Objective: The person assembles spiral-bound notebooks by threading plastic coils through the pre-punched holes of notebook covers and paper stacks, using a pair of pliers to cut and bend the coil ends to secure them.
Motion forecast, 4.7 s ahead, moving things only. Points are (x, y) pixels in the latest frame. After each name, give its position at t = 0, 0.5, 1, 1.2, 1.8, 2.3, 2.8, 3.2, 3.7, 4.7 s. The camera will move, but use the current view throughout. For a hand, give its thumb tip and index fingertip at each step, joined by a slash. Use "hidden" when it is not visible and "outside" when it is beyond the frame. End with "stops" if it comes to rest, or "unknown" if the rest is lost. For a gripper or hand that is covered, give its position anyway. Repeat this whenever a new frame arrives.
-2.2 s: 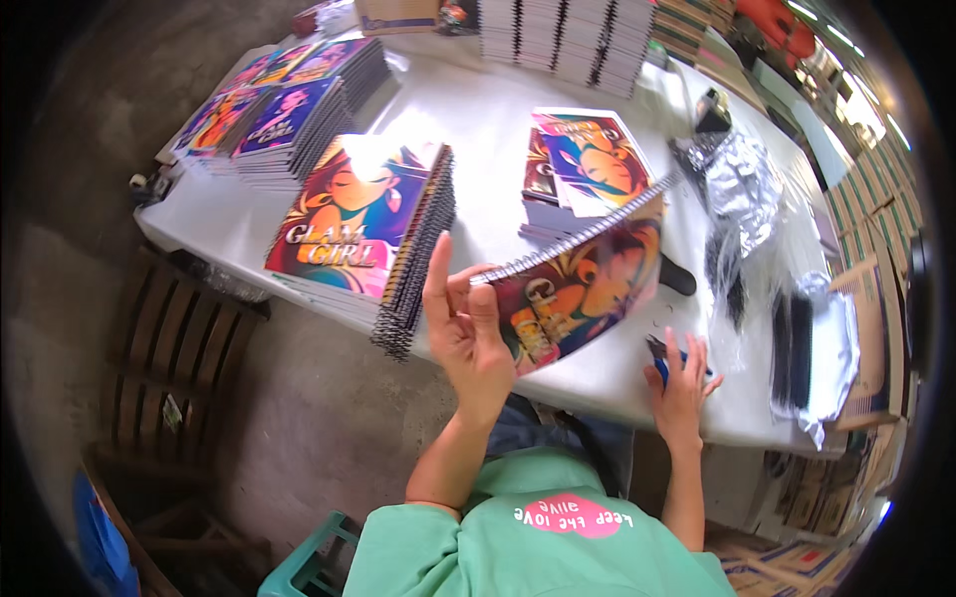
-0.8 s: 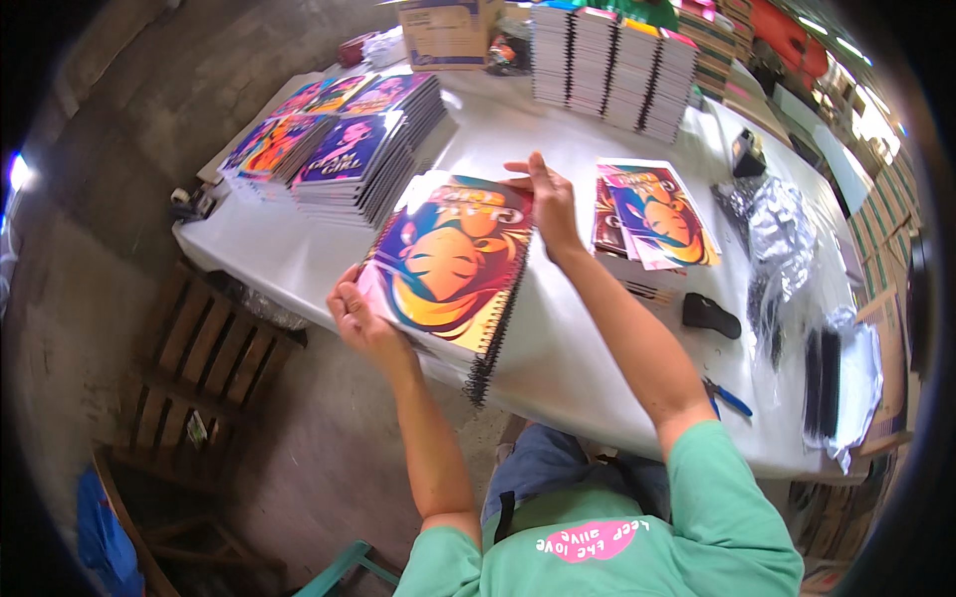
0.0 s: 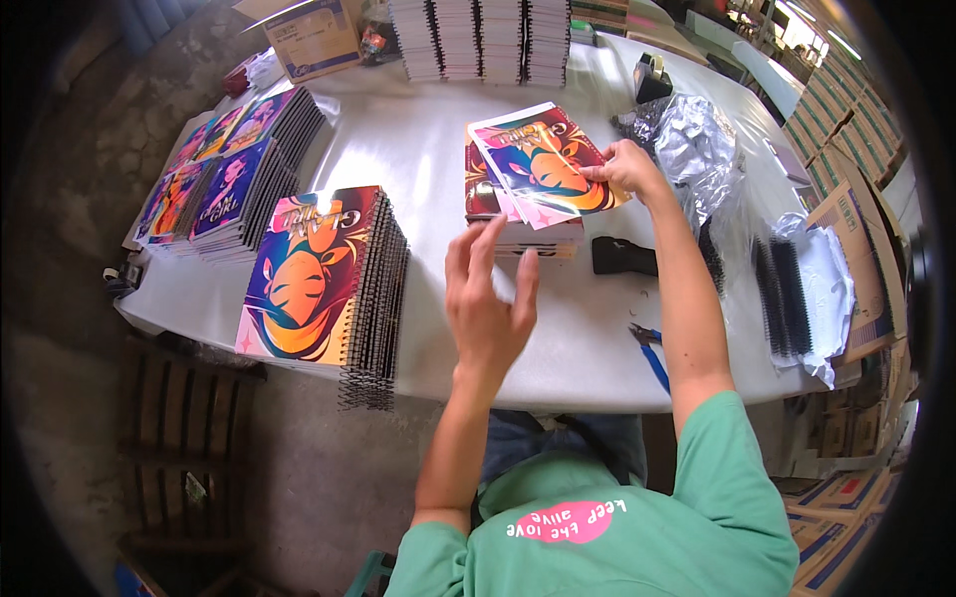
Glam Girl notebook: (547, 164) (580, 146) (681, 95) (715, 122) (642, 175) (532, 333) (549, 334) (537, 338) (574, 327) (558, 327)
left hand: (534, 257)/(502, 217) (558, 210)/(499, 179) (537, 150)/(495, 129) (518, 156)/(487, 112) (500, 138)/(493, 107) (487, 344)/(459, 325) (508, 353)/(479, 331) (544, 339)/(466, 321) (602, 333)/(605, 321) (634, 345)/(623, 329)
right hand: (581, 177)/(598, 169) (611, 160)/(619, 146) (724, 136)/(734, 121) (757, 157)/(765, 143) (693, 200)/(697, 175) (616, 305)/(600, 277) (603, 349)/(614, 322) (588, 345)/(604, 328) (763, 265)/(769, 260) (670, 342)/(668, 323)

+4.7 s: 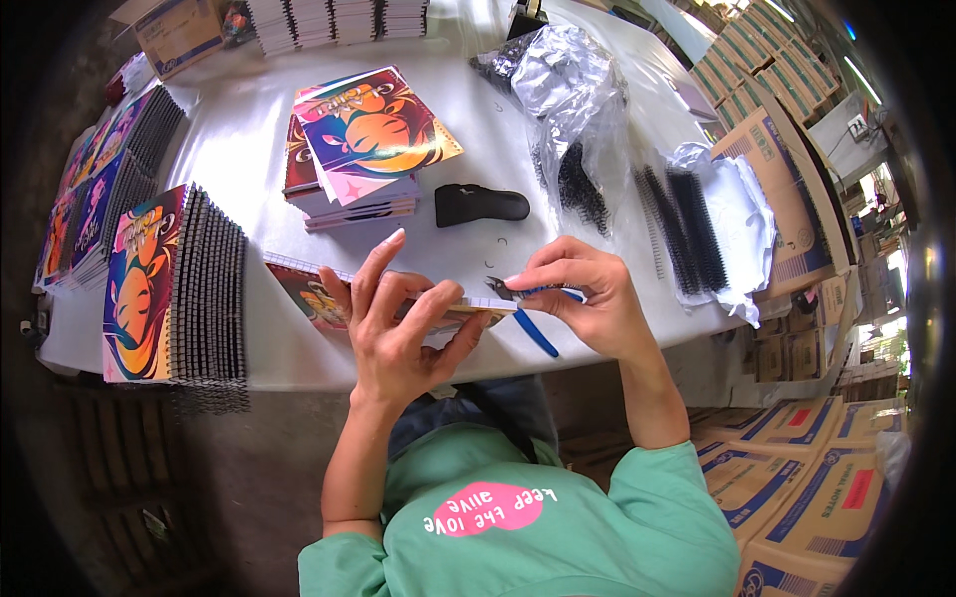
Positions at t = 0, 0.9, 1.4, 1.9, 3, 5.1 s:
Glam Girl notebook: (381, 301) (385, 309) (377, 319) (373, 314) (399, 306) (350, 269)
blue-handled pliers: (527, 313) (527, 313) (527, 313) (527, 313) (527, 313) (428, 369)
black rubber pad: (480, 204) (480, 204) (490, 197) (583, 308) (431, 291) (459, 233)
black spiral coil: (560, 291) (556, 293) (546, 333) (559, 340) (484, 295) (342, 252)
left hand: (477, 310)/(457, 294) (456, 304)/(422, 279) (463, 325)/(416, 311) (480, 327)/(413, 303) (434, 313)/(340, 290) (313, 312)/(248, 297)
right hand: (525, 302)/(514, 280) (533, 301)/(516, 271) (508, 211)/(487, 193) (526, 305)/(517, 306) (450, 273)/(407, 275) (435, 389)/(416, 334)

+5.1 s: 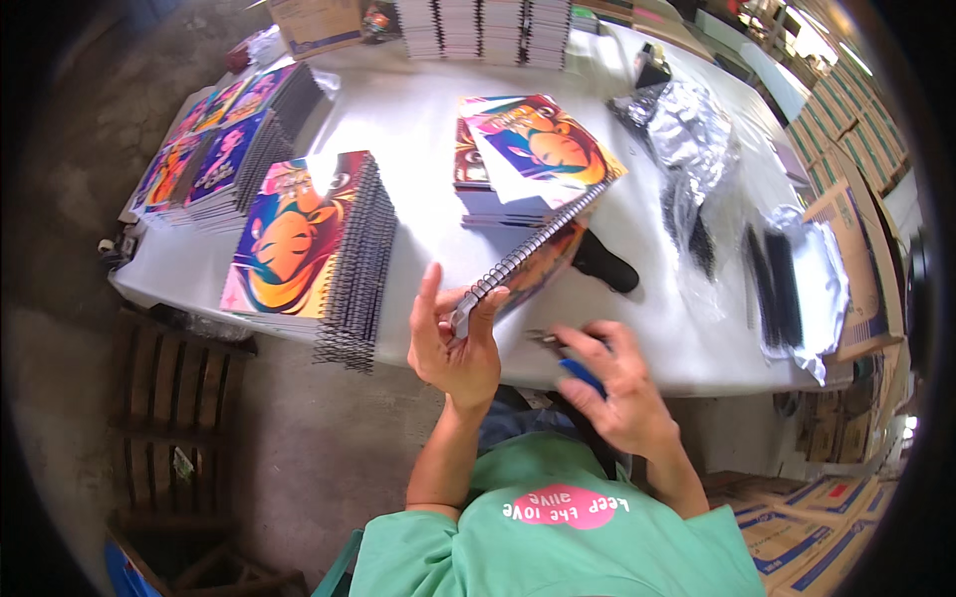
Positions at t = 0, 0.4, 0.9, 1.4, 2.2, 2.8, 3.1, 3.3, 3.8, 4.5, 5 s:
Glam Girl notebook: (535, 261) (525, 284) (298, 240) (291, 233) stops
Glam Girl notebook: (545, 146) (545, 146) (545, 146) (545, 146) (567, 145) (510, 316) (522, 319) (520, 307) (535, 300) (517, 307) (517, 304)
blue-handled pliers: (572, 363) (651, 335) stops
black spiral coil: (535, 245) (512, 235) (349, 254) (347, 238) stops
left hand: (491, 291)/(439, 262) (352, 335)/(301, 293) (213, 293)/(216, 281) (202, 325)/(208, 291) (548, 200)/(510, 164) (463, 336)/(445, 314) (491, 342)/(446, 304) (498, 321)/(421, 289) (570, 315)/(587, 287) (616, 307)/(601, 292) (628, 313)/(611, 284)
right hand: (571, 383)/(566, 332) (617, 306)/(635, 252) (353, 175)/(361, 130) (359, 156)/(381, 114) (600, 136)/(602, 136) (586, 319)/(586, 274) (580, 333)/(591, 277) (571, 331)/(584, 294) (757, 249)/(768, 235) (665, 307)/(655, 290) (651, 305)/(637, 297)

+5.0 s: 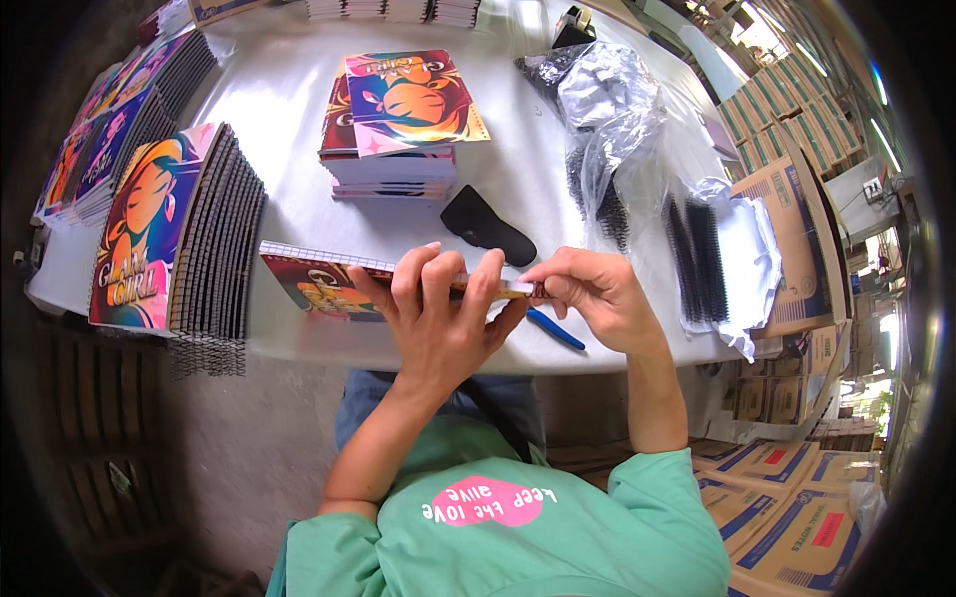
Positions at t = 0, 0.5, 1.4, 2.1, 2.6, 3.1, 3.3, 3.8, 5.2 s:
Glam Girl notebook: (388, 287) (387, 288) (385, 291) (414, 296) (446, 293) (439, 292) (445, 289) (385, 232) (360, 281)
blue-handled pliers: (550, 324) (550, 324) (550, 324) (550, 324) (550, 324) (550, 324) (550, 324) (543, 317) (513, 325)
black rubber pad: (487, 225) (487, 225) (576, 335) (458, 243) (539, 243) (378, 227) (366, 236) (495, 206) (495, 206)
black spiral coil: (550, 290) (558, 292) (510, 322) (502, 285) (500, 280) (474, 266) (471, 261) (388, 201) (358, 201)
left hand: (517, 292)/(493, 260) (484, 299)/(446, 269) (491, 320)/(428, 302) (438, 297)/(360, 258) (448, 292)/(358, 253) (422, 275)/(320, 225) (413, 264)/(322, 224) (334, 259)/(311, 243) (196, 331)/(203, 294)
right hand: (543, 284)/(525, 275) (548, 280)/(522, 261) (543, 296)/(516, 293) (496, 251)/(474, 227) (481, 254)/(455, 239) (428, 226)/(383, 207) (418, 230)/(371, 204) (546, 332)/(566, 291) (514, 281)/(536, 212)

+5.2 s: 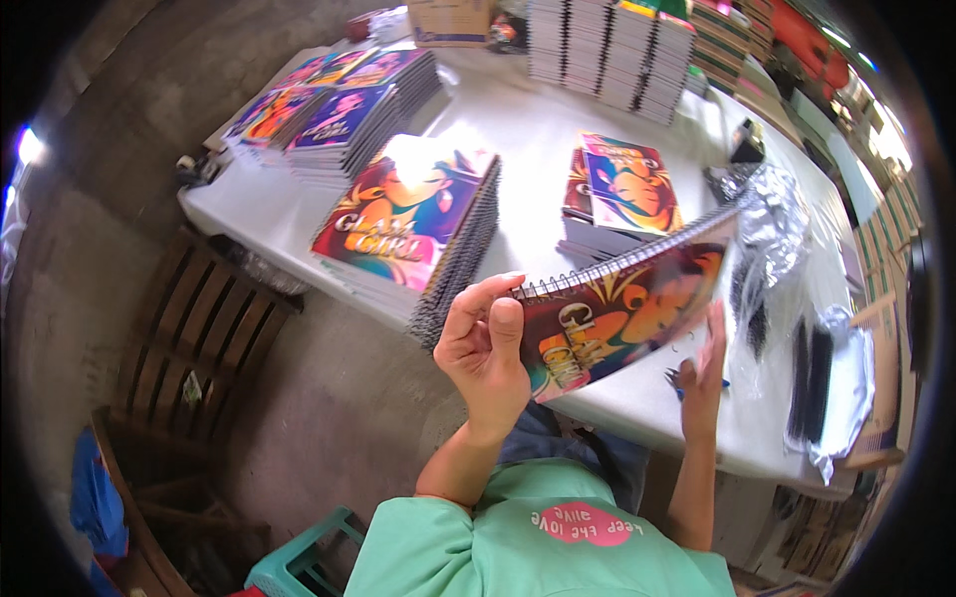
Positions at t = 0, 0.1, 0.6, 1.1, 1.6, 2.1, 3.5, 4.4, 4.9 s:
Glam Girl notebook: (620, 313) (606, 301) (459, 170) (407, 230) (402, 208) stops
Glam Girl notebook: (630, 187) (630, 187) (630, 187) (630, 187) (630, 187) (642, 199) (580, 330) stops
black spiral coil: (627, 261) (618, 243) (478, 245) (459, 281) (456, 230) stops
left hand: (486, 303)/(492, 279) (421, 310)/(435, 281) (280, 251)/(286, 229) (312, 247)/(318, 229) (259, 324)/(247, 283) (663, 292)/(658, 229) (662, 368)/(658, 344) (664, 371)/(659, 343) (671, 368)/(666, 331)
right hand: (684, 355)/(708, 307) (692, 300)/(698, 250) (378, 129)/(367, 118) (491, 127)/(478, 122) (590, 123)/(610, 108) (682, 231)/(687, 209) (826, 337)/(827, 316) (689, 371)/(690, 351) (693, 370)/(696, 353)

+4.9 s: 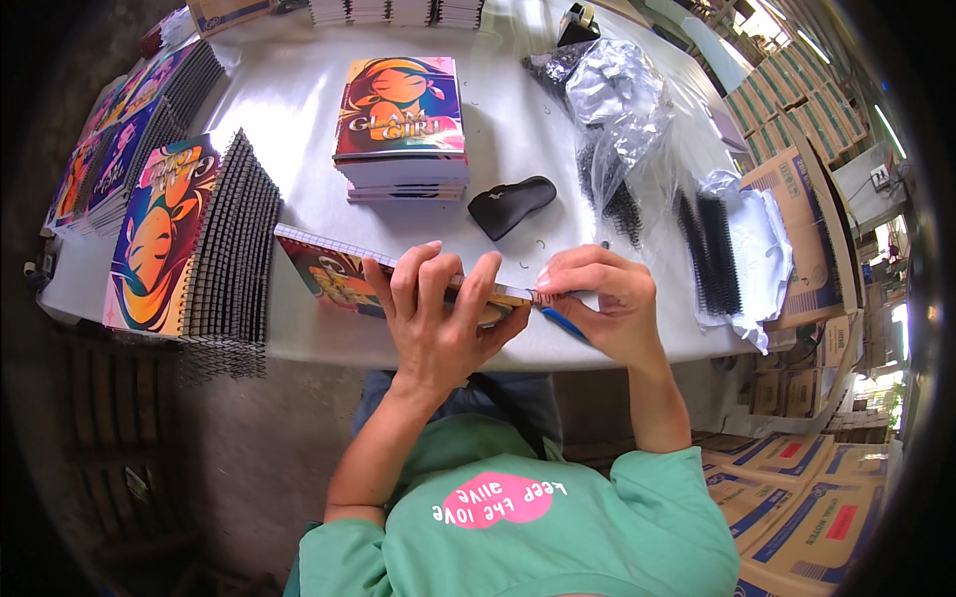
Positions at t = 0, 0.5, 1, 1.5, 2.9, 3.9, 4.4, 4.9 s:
Glam Girl notebook: (396, 284) (390, 294) (391, 294) (368, 285) (436, 295) (412, 237) (404, 233) (399, 255)
blue-handled pliers: (565, 319) (565, 319) (565, 319) (565, 319) hidden (557, 304) (426, 365) (538, 303)
black rubber pad: (511, 206) (511, 206) (595, 231) (506, 298) (399, 268) (523, 201) stops
black spiral coil: (553, 297) (547, 305) (563, 335) (548, 323) (484, 291) (412, 210) (391, 232) (366, 181)
left hand: (519, 296)/(492, 260) (502, 310)/(450, 281) (500, 319)/(449, 301) (499, 317)/(436, 255) (428, 289)/(321, 241) (356, 276)/(330, 246) (371, 295)/(351, 261) (232, 314)/(221, 275)
right hand: (546, 295)/(539, 277) (552, 318)/(523, 288) (553, 263)/(543, 237) (507, 269)/(486, 263) (427, 244)/(383, 230) (537, 341)/(550, 286) (439, 369)/(414, 325) (523, 298)/(550, 238)

